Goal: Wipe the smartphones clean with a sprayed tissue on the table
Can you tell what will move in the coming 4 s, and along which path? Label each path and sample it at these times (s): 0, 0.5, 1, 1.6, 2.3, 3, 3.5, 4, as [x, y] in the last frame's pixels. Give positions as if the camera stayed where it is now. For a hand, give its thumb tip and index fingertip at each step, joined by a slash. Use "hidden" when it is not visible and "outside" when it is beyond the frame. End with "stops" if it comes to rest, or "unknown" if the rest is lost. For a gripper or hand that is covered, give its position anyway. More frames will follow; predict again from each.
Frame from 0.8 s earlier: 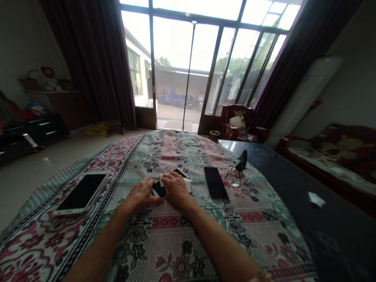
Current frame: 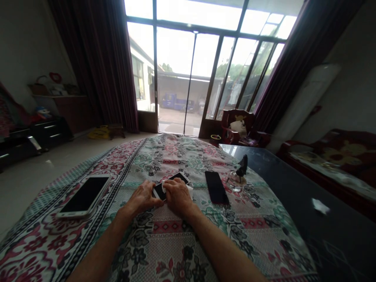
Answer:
white tissue: [189, 190] [197, 190] [184, 191] [186, 188] [175, 182] [168, 189] [168, 190] [177, 186]
left hand: [162, 201]/[157, 188] [158, 199]/[157, 189] [157, 198]/[156, 192] [155, 194]/[155, 191] stops
right hand: [167, 190]/[162, 189] [178, 183]/[174, 181] [161, 191]/[156, 191] [165, 187]/[159, 185] [178, 186]/[172, 185] [173, 193]/[167, 194] [171, 194]/[165, 195] [179, 190]/[173, 191]

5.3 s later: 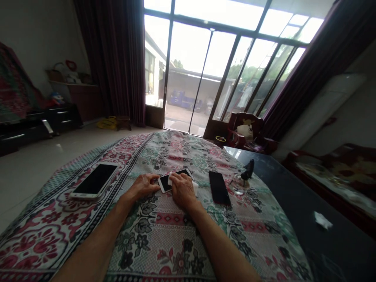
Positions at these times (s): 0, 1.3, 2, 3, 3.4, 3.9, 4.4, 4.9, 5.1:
white tissue: [172, 179] [182, 176] [181, 176] [180, 177] [187, 186] [185, 186] [198, 186] [181, 179] [212, 198]
left hand: [160, 187]/[162, 181] [161, 187]/[159, 178] [169, 192]/[161, 180] [159, 193]/[161, 175] [159, 193]/[160, 175] [158, 193]/[160, 177] [158, 193]/[160, 176] [161, 190]/[161, 176] [161, 190]/[161, 175]
right hand: [173, 183]/[168, 179] [182, 180]/[180, 176] [182, 179]/[179, 176] [180, 180]/[177, 176] [164, 184]/[159, 180] [163, 186]/[157, 181] [178, 179]/[174, 175] [183, 183]/[179, 179] [189, 189]/[185, 184]

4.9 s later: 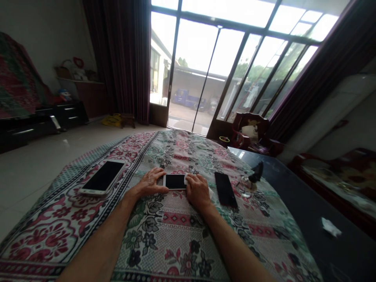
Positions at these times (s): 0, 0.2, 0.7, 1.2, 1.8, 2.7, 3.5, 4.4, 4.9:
white tissue: [187, 179] [218, 199] [192, 179] [190, 181] [186, 184] [183, 185] [191, 182] [198, 193] [199, 194]
right hand: [189, 183]/[185, 179] [196, 190]/[191, 184] [194, 183]/[190, 180] [192, 181]/[187, 178] [189, 195]/[183, 189] [186, 191]/[181, 188] [192, 185]/[186, 182] [177, 192]/[170, 186] [176, 193]/[169, 187]

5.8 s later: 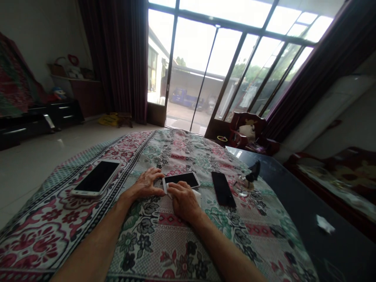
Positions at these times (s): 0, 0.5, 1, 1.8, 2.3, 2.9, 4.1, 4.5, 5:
white tissue: [197, 197] [176, 185] [185, 179] [199, 188] [195, 188] [189, 185] [191, 186] [193, 187] [194, 187]
left hand: [163, 193]/[164, 177] [166, 195]/[165, 177] [163, 194]/[165, 176] [164, 193]/[163, 176] [163, 191]/[162, 178] [163, 190]/[162, 179] [160, 190]/[163, 174] [161, 188]/[163, 174] [162, 182]/[166, 174]
right hand: [175, 195]/[166, 191] [179, 192]/[172, 190] [188, 185]/[181, 181] [179, 184]/[173, 179] [171, 187]/[165, 183] [168, 183]/[161, 184] [169, 186]/[163, 187] [171, 193]/[165, 195] [171, 191]/[165, 195]

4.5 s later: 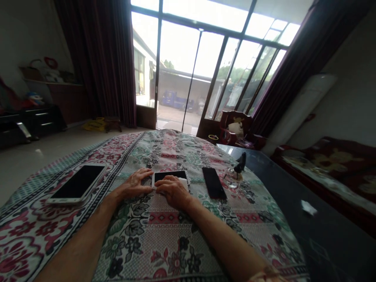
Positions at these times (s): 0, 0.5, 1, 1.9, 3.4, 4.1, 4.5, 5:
white tissue: [183, 183] [184, 184] [182, 183] [193, 183] [173, 177] [193, 182] [184, 181] [194, 180]
right hand: [161, 191]/[154, 195] [161, 190]/[155, 194] [163, 191]/[155, 194] [174, 186]/[168, 189] [176, 181]/[170, 182] [172, 181]/[167, 183] [163, 183]/[156, 182] [173, 176]/[167, 175]

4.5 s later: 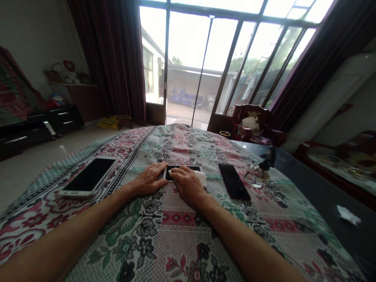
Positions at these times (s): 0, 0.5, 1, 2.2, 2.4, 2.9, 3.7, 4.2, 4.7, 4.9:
small white smartphone: [183, 172] [181, 173] [183, 173] [177, 173] [177, 173] [177, 173] [176, 172] [176, 172] [170, 172] [172, 172]
white tissue: [200, 178] [212, 177] [203, 179] [187, 173] [204, 181] [186, 173] [208, 181] [209, 178] [214, 180] [215, 180]
right hand: [177, 179]/[169, 177] [187, 172]/[181, 171] [178, 177]/[172, 176] [190, 176]/[187, 180] [180, 178]/[176, 179] [191, 176]/[185, 179] [183, 176]/[179, 175] [186, 174]/[179, 174] [191, 174]/[184, 173] [193, 173]/[185, 171]

